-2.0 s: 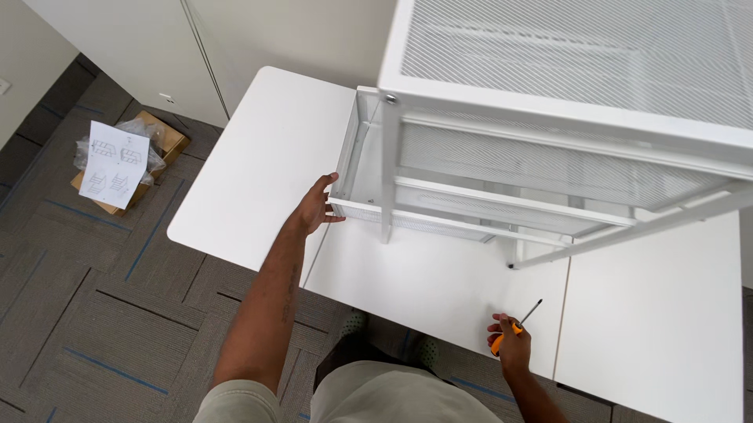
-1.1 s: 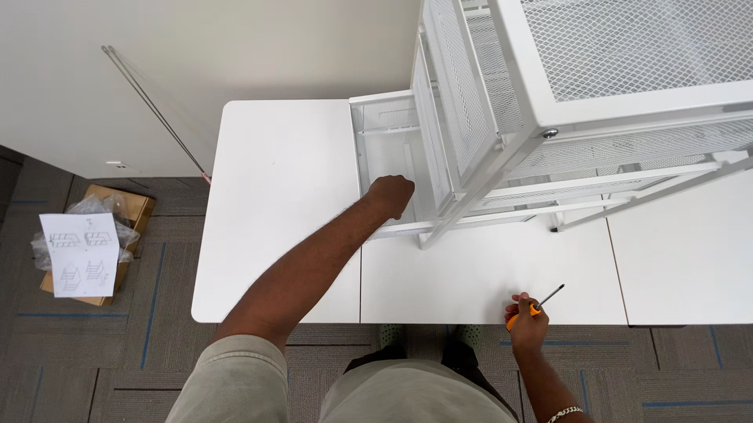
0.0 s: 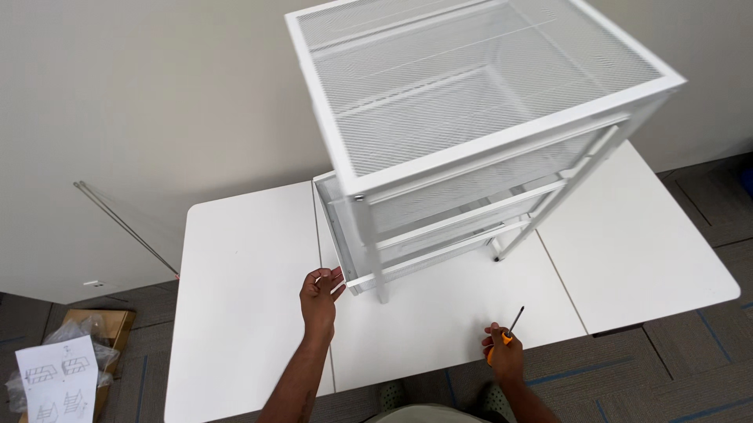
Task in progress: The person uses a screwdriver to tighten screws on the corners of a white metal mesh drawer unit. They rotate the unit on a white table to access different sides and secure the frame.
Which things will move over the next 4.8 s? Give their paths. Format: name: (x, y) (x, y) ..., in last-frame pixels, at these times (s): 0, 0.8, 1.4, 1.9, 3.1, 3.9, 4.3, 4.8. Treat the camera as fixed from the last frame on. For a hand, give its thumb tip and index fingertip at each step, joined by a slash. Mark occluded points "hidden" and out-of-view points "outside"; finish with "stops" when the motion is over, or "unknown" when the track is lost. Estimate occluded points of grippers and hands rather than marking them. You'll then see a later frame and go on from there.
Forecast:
orange-handled screwdriver: (507, 336) (583, 326) (636, 287) (697, 186) (690, 108) (690, 98) (698, 80) (675, 79)
white mesh drawer: (406, 235) (569, 259) stops
small metal screw: hidden hidden (622, 293) hidden (644, 94) hidden hidden (618, 91)
left hand: (325, 274)/(332, 274) (530, 321)/(531, 313) (621, 297)/(622, 296) (652, 151)/(664, 125) (624, 102)/(641, 82) (636, 91)/(641, 88) (628, 94)/(636, 89) (623, 122)/(623, 79)
right hand: (496, 323)/(483, 333) (562, 321)/(550, 320) (605, 293)/(605, 290) (650, 184)/(646, 182) (652, 97)/(660, 94) (637, 101)/(636, 89) (648, 96)/(655, 60) (635, 99)/(628, 72)

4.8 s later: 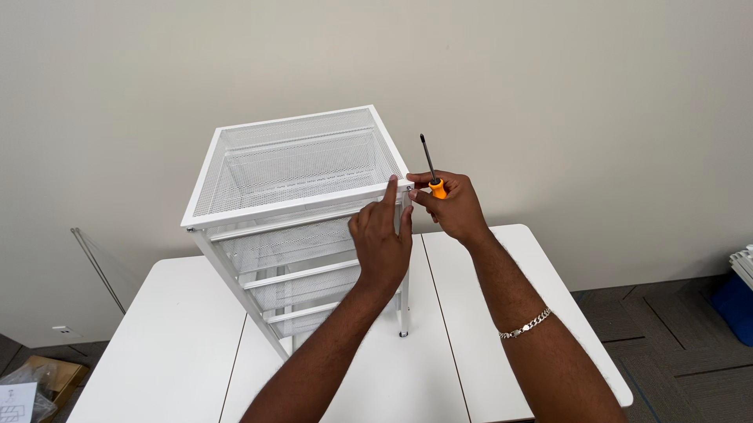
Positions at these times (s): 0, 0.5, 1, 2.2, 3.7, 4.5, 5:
orange-handled screwdriver: (437, 184) (439, 183) (455, 200) (436, 232) (435, 225) (434, 223) (429, 231)
left hand: (406, 210)/(392, 180) (408, 199)/(417, 186) (410, 193)/(416, 188) (406, 191)/(412, 185) (406, 189)/(407, 175) (417, 193)/(418, 179) (415, 197)/(415, 183)
right hand: (411, 195)/(409, 178) (410, 197)/(410, 178) (452, 207)/(440, 208) (436, 246)/(446, 227) (434, 228)/(438, 230) (430, 244)/(443, 228) (427, 237)/(436, 240)

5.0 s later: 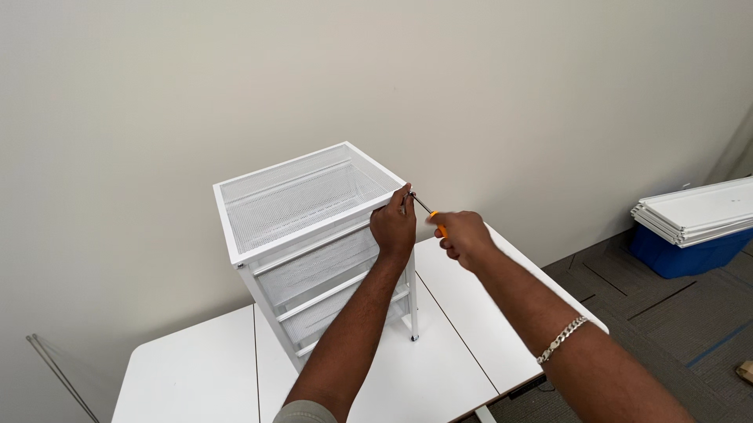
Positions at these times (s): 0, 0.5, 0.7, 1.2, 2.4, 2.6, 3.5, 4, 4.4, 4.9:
right hand: (435, 220)/(440, 222) (442, 214)/(445, 217) (442, 226)/(448, 219) (438, 215)/(446, 222) (436, 232)/(448, 223) (461, 227)/(456, 209) (444, 233)/(452, 220) (451, 221)/(453, 221) (462, 222)/(456, 215) (461, 222)/(456, 212)

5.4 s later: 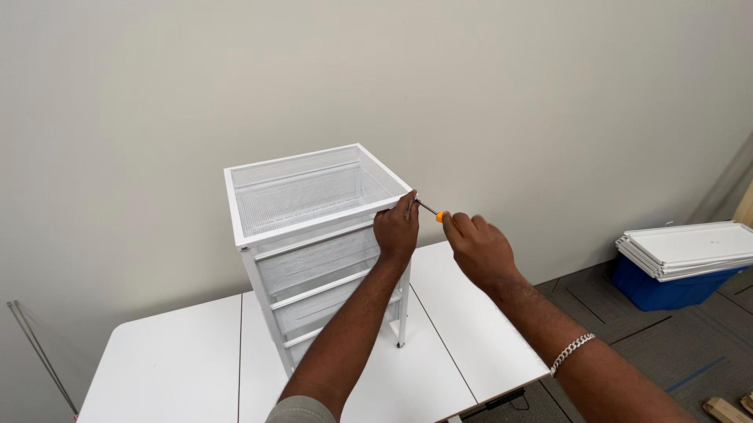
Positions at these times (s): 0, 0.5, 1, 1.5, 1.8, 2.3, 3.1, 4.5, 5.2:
right hand: (463, 231)/(452, 220) (455, 242)/(454, 228) (444, 240)/(459, 227) (458, 221)/(458, 233) (461, 236)/(470, 223) (467, 245)/(469, 233) (457, 235)/(468, 228) (480, 213)/(471, 230) (479, 215)/(472, 231)

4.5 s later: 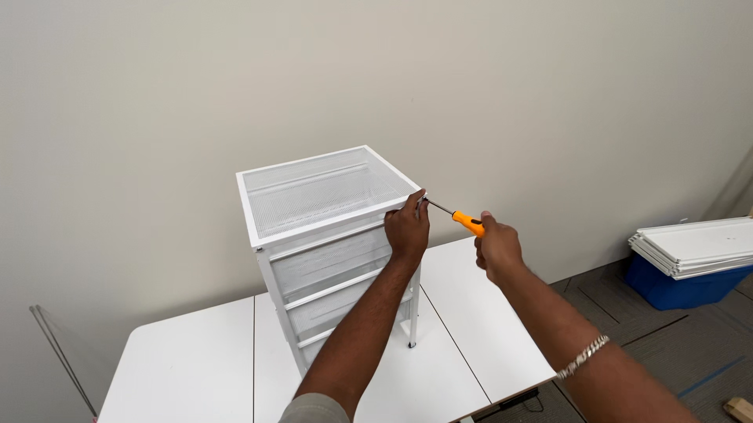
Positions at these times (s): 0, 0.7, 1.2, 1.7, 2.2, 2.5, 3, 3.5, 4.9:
orange-handled screwdriver: (456, 216) (454, 217) (449, 223) (445, 221) (458, 239) (492, 302) (496, 314) (495, 320) (499, 314)
left hand: (424, 205)/(422, 192) (425, 206)/(423, 192) (426, 205)/(424, 192) (426, 205)/(425, 192) (426, 210)/(426, 192) (423, 221)/(422, 195) (418, 215)/(418, 194) (409, 279)/(405, 258) (426, 389)/(418, 337)
right hand: (482, 214)/(473, 231) (480, 216)/(474, 232) (468, 223)/(469, 240) (456, 235)/(460, 227) (472, 249)/(467, 256) (500, 307)/(499, 315) (501, 320)/(507, 324) (505, 323)/(516, 327) (461, 283)/(442, 283)

